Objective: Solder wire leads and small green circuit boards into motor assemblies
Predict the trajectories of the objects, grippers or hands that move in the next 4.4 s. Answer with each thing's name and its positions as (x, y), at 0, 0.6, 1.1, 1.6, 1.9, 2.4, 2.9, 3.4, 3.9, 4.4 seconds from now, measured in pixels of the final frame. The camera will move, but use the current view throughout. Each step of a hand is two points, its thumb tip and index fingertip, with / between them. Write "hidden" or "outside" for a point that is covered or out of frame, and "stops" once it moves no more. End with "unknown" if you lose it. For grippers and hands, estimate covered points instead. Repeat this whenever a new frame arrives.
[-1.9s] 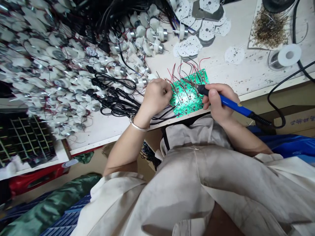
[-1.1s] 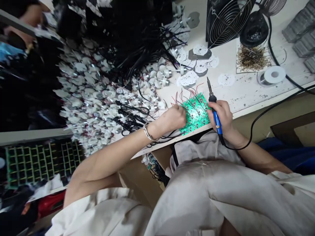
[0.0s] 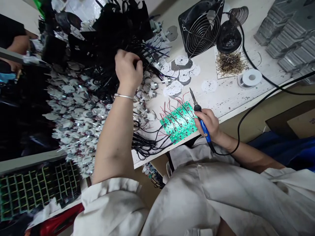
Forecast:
blue soldering iron: (202, 123) (207, 121) (208, 118) (205, 121) (195, 126) (192, 130) (198, 124) (199, 125) (199, 125) (201, 125)
bundled black power cord: (138, 56) (118, 77) (130, 137) (134, 135) (133, 139) (132, 144) (131, 137) stops
left hand: (141, 62)/(137, 58) (101, 100)/(97, 86) (172, 121)/(172, 115) (176, 119)/(177, 120) (178, 128)/(181, 126) (179, 132)/(180, 132) (177, 121)/(177, 121) (177, 121)/(177, 120) (176, 121)/(176, 121) (172, 121)/(173, 122)
right hand: (196, 119)/(194, 113) (200, 116)/(199, 108) (199, 115)/(196, 106) (198, 118)/(194, 111) (186, 129)/(182, 120) (181, 128)/(181, 124) (190, 121)/(186, 116) (189, 121)/(186, 117) (191, 122)/(186, 118) (193, 124)/(190, 116)

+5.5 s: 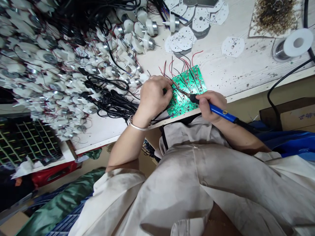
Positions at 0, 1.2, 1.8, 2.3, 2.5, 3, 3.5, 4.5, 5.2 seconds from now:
blue soldering iron: (212, 108) (217, 108) (216, 108) (211, 108) (210, 107) (211, 107) (217, 104) (220, 98) (218, 100)
bundled black power cord: (116, 102) (116, 101) (116, 102) (116, 102) (116, 102) (115, 102) (115, 102) (112, 103) (107, 94)
left hand: (169, 90)/(170, 92) (169, 89)/(171, 92) (169, 89)/(171, 93) (168, 88)/(170, 92) (168, 88)/(170, 91) (168, 89)/(171, 92) (168, 89)/(171, 91) (167, 89)/(171, 91) (170, 83)/(170, 84)
right hand: (199, 100)/(194, 99) (203, 99)/(199, 97) (203, 100)/(197, 97) (196, 100)/(191, 97) (196, 100)/(191, 99) (198, 101)/(193, 99) (206, 99)/(199, 90) (210, 95)/(210, 84) (208, 95)/(210, 85)

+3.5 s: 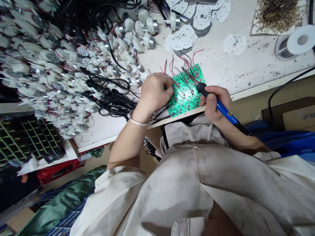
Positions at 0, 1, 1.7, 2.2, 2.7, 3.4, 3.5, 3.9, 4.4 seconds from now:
blue soldering iron: (218, 104) (221, 97) (219, 99) (218, 102) (220, 103) (217, 103) (216, 101) (211, 104) (210, 108)
bundled black power cord: (116, 101) (112, 102) (108, 93) (129, 108) (129, 108) hidden hidden hidden hidden
bundled black power cord: hidden hidden hidden outside (114, 79) (125, 109) (124, 110) (122, 114) (121, 117)
left hand: (169, 88)/(171, 90) (168, 88)/(172, 90) (170, 82)/(171, 84) outside (117, 87)/(117, 87) (192, 87)/(193, 88) (191, 88)/(193, 90) (190, 99)/(192, 97) (192, 104)/(193, 103)
right hand: (206, 98)/(199, 89) (211, 94)/(211, 83) (208, 94)/(211, 84) (208, 95)/(209, 85) (212, 95)/(213, 86) (210, 93)/(209, 84) (209, 91)/(208, 81) (196, 99)/(195, 92) (197, 103)/(194, 100)

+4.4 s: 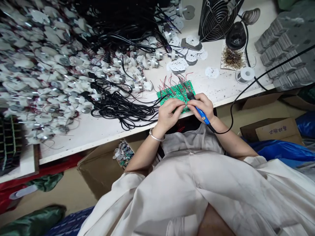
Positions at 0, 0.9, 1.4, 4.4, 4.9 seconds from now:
blue soldering iron: (199, 110) (194, 120) (210, 123) (214, 126) (219, 117)
left hand: (185, 105)/(186, 106) (178, 114)/(178, 114) (174, 112)/(173, 113) (178, 114)/(178, 117) (178, 114)/(178, 116)
right hand: (189, 106)/(186, 103) (183, 113)/(183, 113) (201, 119)/(200, 113) (200, 120)/(198, 119) unknown

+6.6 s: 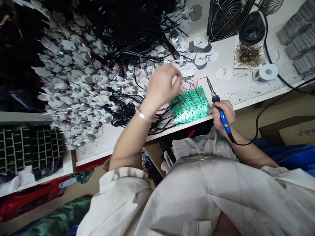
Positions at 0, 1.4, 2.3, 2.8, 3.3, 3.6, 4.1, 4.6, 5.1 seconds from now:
blue soldering iron: (221, 115) (227, 125) (220, 129) (216, 131) (223, 130) (222, 128) (214, 121) stops
left hand: (179, 77)/(180, 78) (185, 111)/(185, 112) (183, 109)/(184, 111) (184, 109)/(184, 111) (184, 109)/(184, 111) (184, 109)/(184, 111) (184, 109)/(185, 111) (186, 106)/(185, 111) (188, 104)/(184, 111)
right hand: (214, 111)/(214, 104) (214, 117)/(212, 114) unknown

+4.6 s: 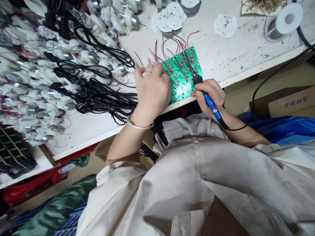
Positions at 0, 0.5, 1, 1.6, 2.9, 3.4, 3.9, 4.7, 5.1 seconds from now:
blue soldering iron: (207, 98) (207, 99) (207, 100) (207, 100) (214, 114) (220, 99) (227, 84) (221, 91) (215, 94)
bundled black power cord: (103, 46) (105, 46) (106, 48) (108, 50) (106, 49) (107, 49) (106, 46) (107, 50) (107, 52)
left hand: (172, 81)/(172, 88) (175, 78)/(170, 87) (169, 83)/(168, 86) (171, 85)/(171, 88) (170, 88)/(170, 90) (170, 89)/(170, 92) (170, 89)/(170, 93) (169, 90)/(170, 95) (168, 93)/(169, 95)
right hand: (195, 92)/(191, 86) (194, 94)/(189, 88) (196, 95)/(192, 89) (197, 95)/(194, 88) (197, 106)/(192, 106) unknown

